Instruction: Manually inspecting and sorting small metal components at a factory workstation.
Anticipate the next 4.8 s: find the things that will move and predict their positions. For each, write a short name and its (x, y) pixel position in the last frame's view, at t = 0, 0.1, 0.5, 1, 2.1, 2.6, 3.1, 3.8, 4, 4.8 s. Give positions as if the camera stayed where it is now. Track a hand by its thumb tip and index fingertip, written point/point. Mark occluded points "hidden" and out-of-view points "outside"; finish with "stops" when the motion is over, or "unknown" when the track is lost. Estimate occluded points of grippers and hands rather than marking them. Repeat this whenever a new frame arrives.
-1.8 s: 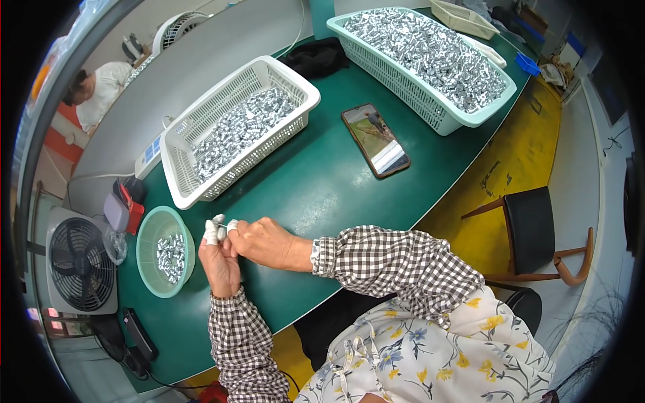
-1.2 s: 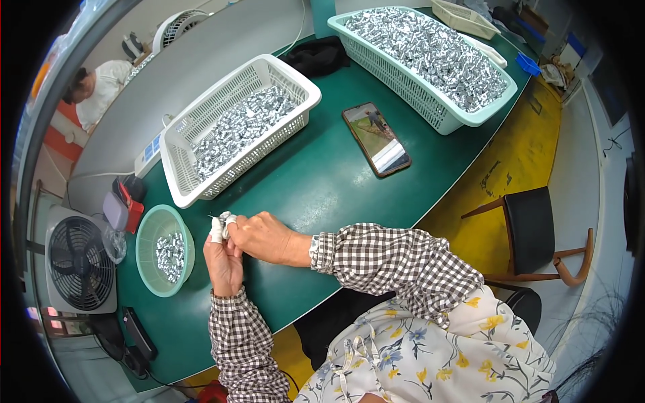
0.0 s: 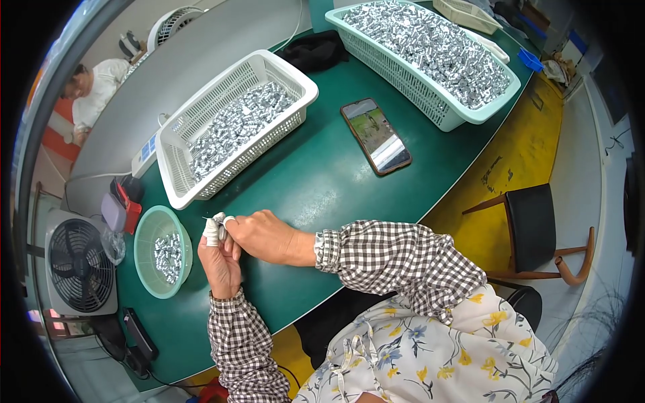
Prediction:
thin metal deburring tool: (218, 223) (217, 223) (226, 224) (234, 216) (237, 210) (254, 211) (235, 217) (236, 207) (230, 224) (234, 213)
left hand: (205, 223)/(221, 216) (205, 223)/(221, 216) (203, 224)/(218, 218) (205, 223)/(220, 217) (208, 224)/(219, 215) (218, 220)/(230, 211) (216, 224)/(229, 220) stops
right hand: (236, 237)/(240, 234) (240, 238)/(241, 233) (230, 229)/(234, 226) (222, 219)/(220, 218) (230, 216)/(229, 214) (238, 219)/(236, 218) (229, 230)/(226, 224) (227, 227)/(225, 221) (232, 236)/(222, 226) (226, 224)/(226, 219)

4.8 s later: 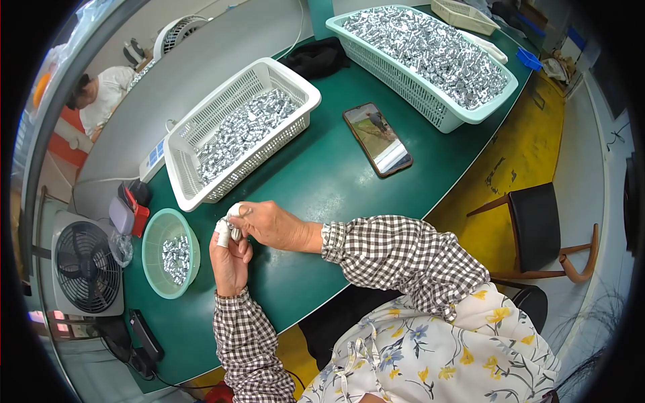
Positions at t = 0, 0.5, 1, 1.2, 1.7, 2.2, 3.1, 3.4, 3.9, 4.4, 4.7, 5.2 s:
thin metal deburring tool: (241, 215) (239, 222) (241, 212) (242, 214) (241, 214) (242, 209) (242, 210) (252, 186) (258, 192) (249, 207) (246, 214) (249, 207)
small silver metal component: (231, 226) (229, 227) (229, 226) (229, 225) (228, 226) (228, 225) (229, 224) (221, 223) (230, 207) hidden hidden hidden
left hand: (220, 226)/(232, 221) (221, 226)/(232, 222) (220, 226)/(231, 224) (218, 225)/(230, 223) (218, 226)/(229, 225) (217, 226)/(231, 225) (219, 226)/(232, 222) (213, 223)/(227, 222) (237, 206)/(237, 201) (255, 203)/(253, 201) (261, 211)/(257, 206) (271, 221)/(260, 204)
right hand: (233, 224)/(233, 220) (237, 230)/(229, 224) (236, 226)/(231, 222) (234, 223)/(232, 221) (236, 224)/(229, 222) (234, 220)/(230, 221) (234, 220)/(233, 218) (240, 198)/(240, 207) (244, 197)/(241, 191) (236, 214)/(228, 199) (235, 224)/(223, 209) (236, 214)/(235, 205)

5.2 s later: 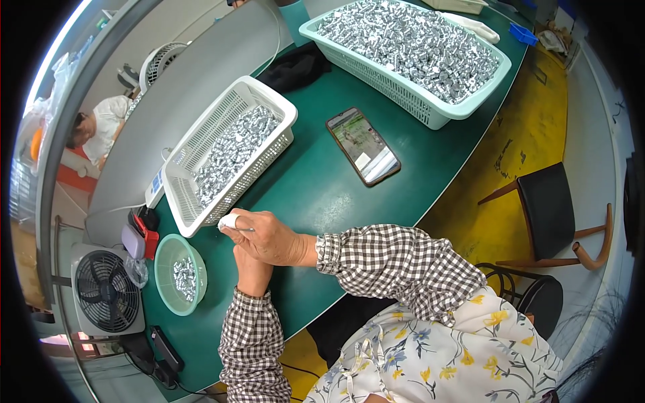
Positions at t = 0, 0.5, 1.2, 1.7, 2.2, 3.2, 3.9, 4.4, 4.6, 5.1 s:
thin metal deburring tool: (240, 230) (243, 228) (247, 214) (248, 213) (247, 219) (260, 218) (240, 232) (270, 220) (256, 243) (268, 237)
left hand: (269, 236)/(257, 221) (262, 233)/(256, 230) (249, 232)/(243, 227) (228, 240)/(234, 231) (222, 240)/(232, 231) (228, 239)/(235, 225) (229, 242)/(241, 238) (233, 232)/(231, 222) (255, 232)/(251, 225) (257, 234)/(249, 237)
right hand: (229, 238)/(227, 229) (229, 237)/(229, 228) (230, 223)/(232, 216) (233, 221)/(233, 218) (234, 225)/(233, 222) (245, 226)/(244, 227) (234, 236)/(239, 238) (254, 233)/(258, 231) (247, 246)/(251, 239) (260, 243)/(262, 234)

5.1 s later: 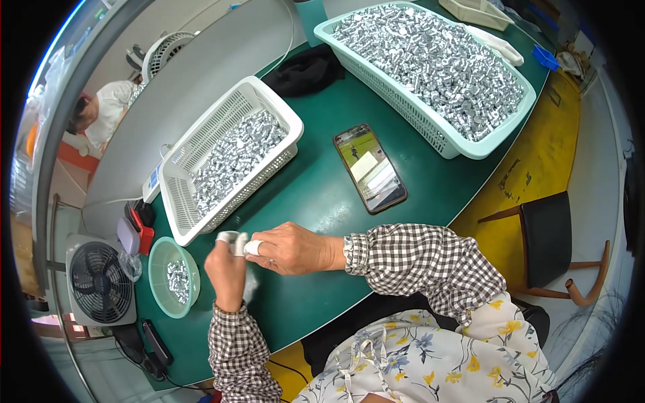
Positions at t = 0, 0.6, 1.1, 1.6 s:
thin metal deburring tool: (262, 258) (276, 249) (273, 233) (275, 225)
left hand: (252, 246)/(244, 248) (238, 253)/(233, 251) (240, 283)/(234, 274) (244, 275)/(239, 259)
right hand: (254, 262)/(256, 254) (260, 251)/(267, 244) (263, 238)/(264, 233) (264, 230)/(266, 226)

